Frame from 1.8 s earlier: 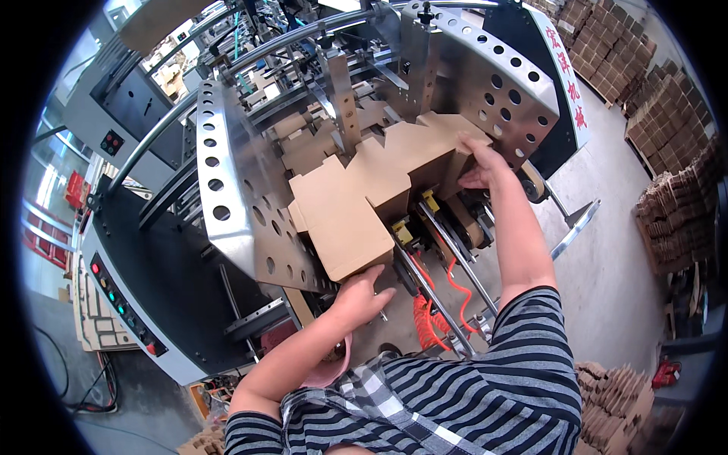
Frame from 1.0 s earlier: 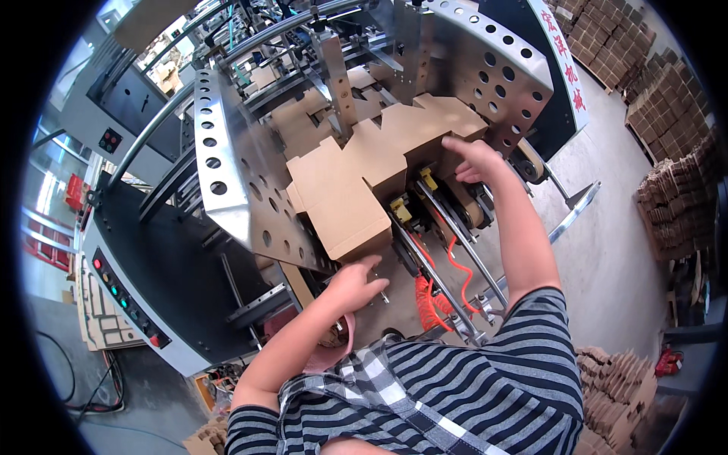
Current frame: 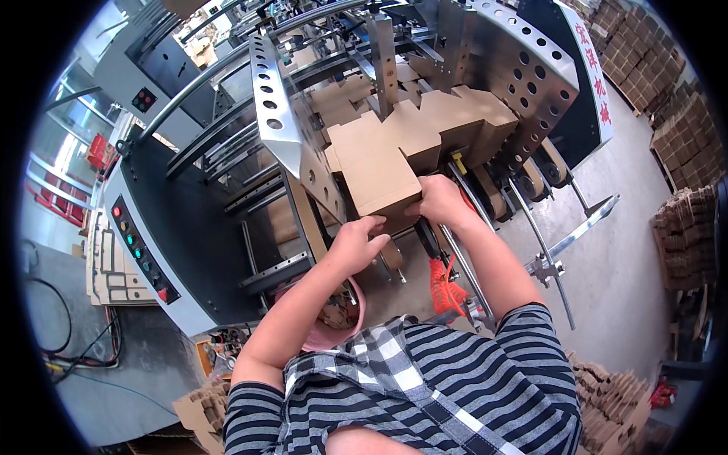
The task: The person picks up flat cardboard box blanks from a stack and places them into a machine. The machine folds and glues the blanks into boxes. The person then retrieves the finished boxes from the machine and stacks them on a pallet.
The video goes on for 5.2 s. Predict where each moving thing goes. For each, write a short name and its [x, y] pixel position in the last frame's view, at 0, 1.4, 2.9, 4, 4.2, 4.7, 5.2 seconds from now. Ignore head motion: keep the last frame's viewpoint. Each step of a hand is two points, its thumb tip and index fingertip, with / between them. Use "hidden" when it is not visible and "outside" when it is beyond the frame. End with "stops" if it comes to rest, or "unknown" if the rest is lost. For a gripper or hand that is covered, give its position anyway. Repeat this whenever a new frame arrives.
left hand: [386, 240]/[382, 221] [397, 258]/[400, 226] [404, 268]/[407, 241] [398, 276]/[401, 249] [394, 288]/[400, 263] [380, 316]/[381, 296] [374, 324]/[374, 304]
right hand: [410, 213]/[413, 196] [456, 146]/[460, 148] [489, 158]/[490, 158] [496, 155]/[496, 154] [494, 161]/[492, 160] [492, 158]/[494, 156] [497, 156]/[497, 153]

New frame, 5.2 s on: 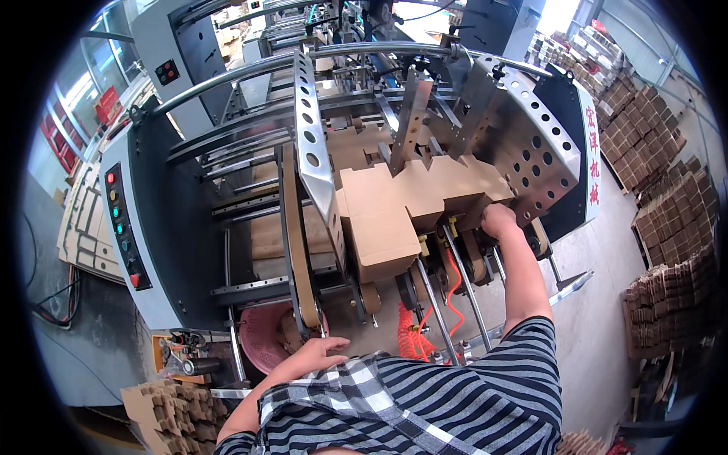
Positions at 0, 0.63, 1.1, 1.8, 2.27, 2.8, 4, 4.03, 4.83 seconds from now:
left hand: [346, 360]/[347, 342] [332, 363]/[335, 346] [330, 365]/[333, 349] [328, 370]/[330, 353] [328, 370]/[330, 355] [326, 370]/[329, 355] [326, 365]/[330, 352] stops
right hand: [487, 223]/[487, 221] [446, 245]/[448, 243] [409, 329]/[409, 320] [386, 274]/[382, 275] [389, 271]/[387, 275] [385, 271]/[389, 276] [484, 234]/[482, 234] [482, 234]/[480, 233] [483, 229]/[487, 229]

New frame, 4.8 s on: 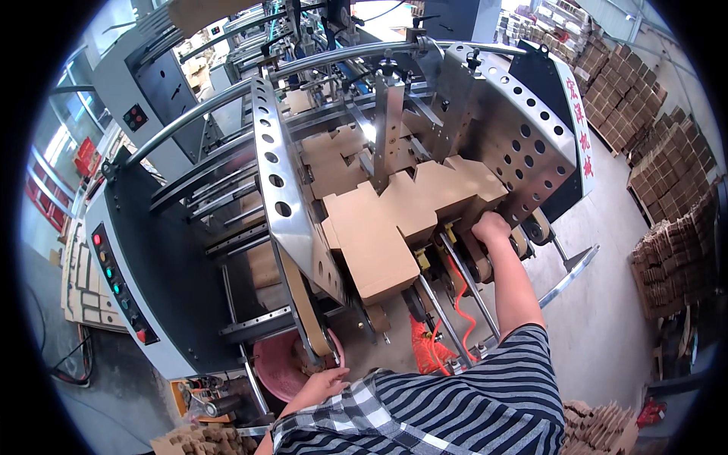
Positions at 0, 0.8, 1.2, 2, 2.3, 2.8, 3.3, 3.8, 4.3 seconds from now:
left hand: [347, 385]/[346, 371] [356, 380]/[352, 365] [358, 380]/[354, 366] [346, 384]/[342, 368] [344, 386]/[340, 371] [326, 393]/[320, 379] [218, 446]/[210, 441] outside outside
right hand: [480, 226]/[484, 224] [490, 216]/[496, 210] [492, 211]/[496, 204] [385, 333]/[373, 315] [341, 379]/[327, 369] [364, 386]/[349, 376] [325, 411]/[313, 401] [272, 438]/[264, 431] [182, 422]/[194, 419]

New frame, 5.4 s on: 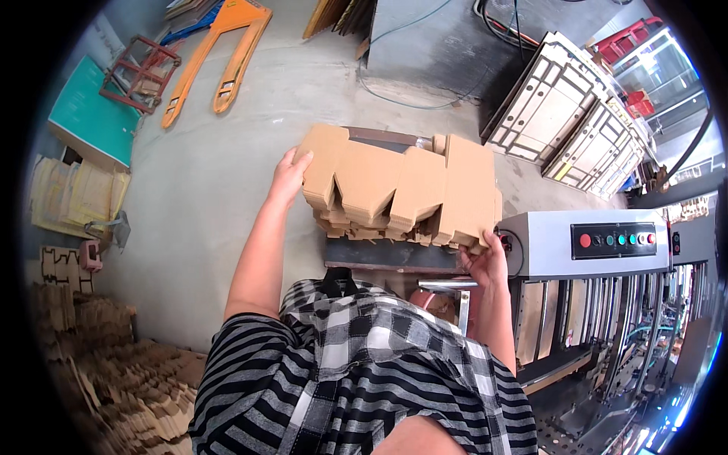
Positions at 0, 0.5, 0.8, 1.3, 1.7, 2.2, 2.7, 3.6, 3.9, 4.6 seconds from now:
bundle of flat brown cardboard box blanks: [396, 184] [399, 186] [413, 168] [416, 173] [413, 178] [418, 175] stops
left hand: [310, 152]/[306, 146] [298, 145]/[297, 140] [300, 131]/[295, 114] [312, 168]/[306, 125] [314, 174]/[305, 130] [325, 176]/[308, 113] [325, 170]/[313, 118] [409, 196]/[417, 139] [411, 195]/[415, 150] [410, 195]/[415, 153]
right hand: [487, 231]/[477, 229] [493, 242]/[478, 233] [506, 237]/[498, 214] [480, 222]/[482, 205] [491, 228]/[493, 210] [488, 226]/[492, 208] [496, 222]/[498, 201] [492, 221]/[493, 199] [490, 223]/[496, 199] [498, 166]/[509, 164]

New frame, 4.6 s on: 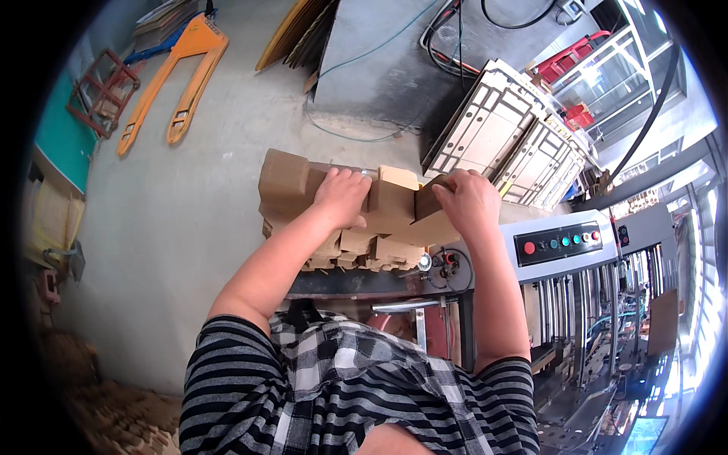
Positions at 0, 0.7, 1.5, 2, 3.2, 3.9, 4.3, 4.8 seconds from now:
right hand: [441, 188]/[451, 186] [460, 185]/[467, 189] [449, 184]/[463, 189] [451, 176]/[460, 181] [451, 184]/[458, 192] [499, 262]/[503, 261] [457, 189]/[450, 182] [459, 188]/[458, 186]

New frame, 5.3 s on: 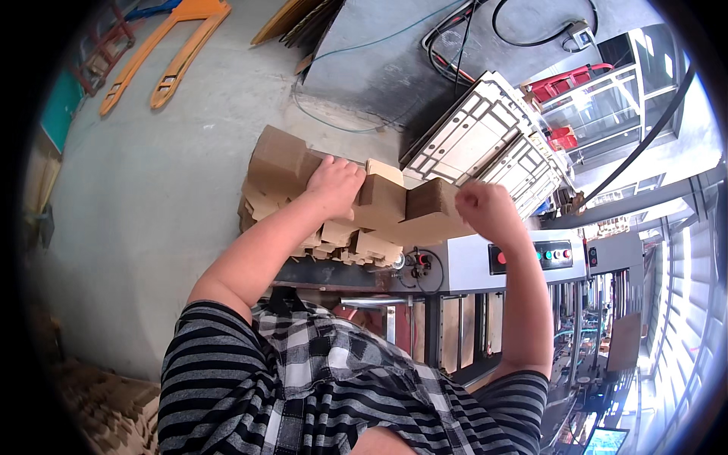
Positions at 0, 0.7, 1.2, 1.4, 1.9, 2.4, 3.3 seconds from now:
bundle of flat brown cardboard box blanks: [366, 195] [365, 197] [366, 194] [353, 191] [428, 206] [533, 414] outside
left hand: [349, 215]/[356, 176] [348, 214]/[355, 176] [343, 214]/[357, 172] [333, 210]/[348, 169] [398, 201]/[453, 176] [490, 414]/[522, 414] [434, 411]/[459, 411]
right hand: [464, 205]/[460, 205] [431, 190]/[430, 187] [368, 206]/[380, 175] [351, 206]/[361, 187] [405, 213]/[436, 191] [505, 429]/[517, 417] outside

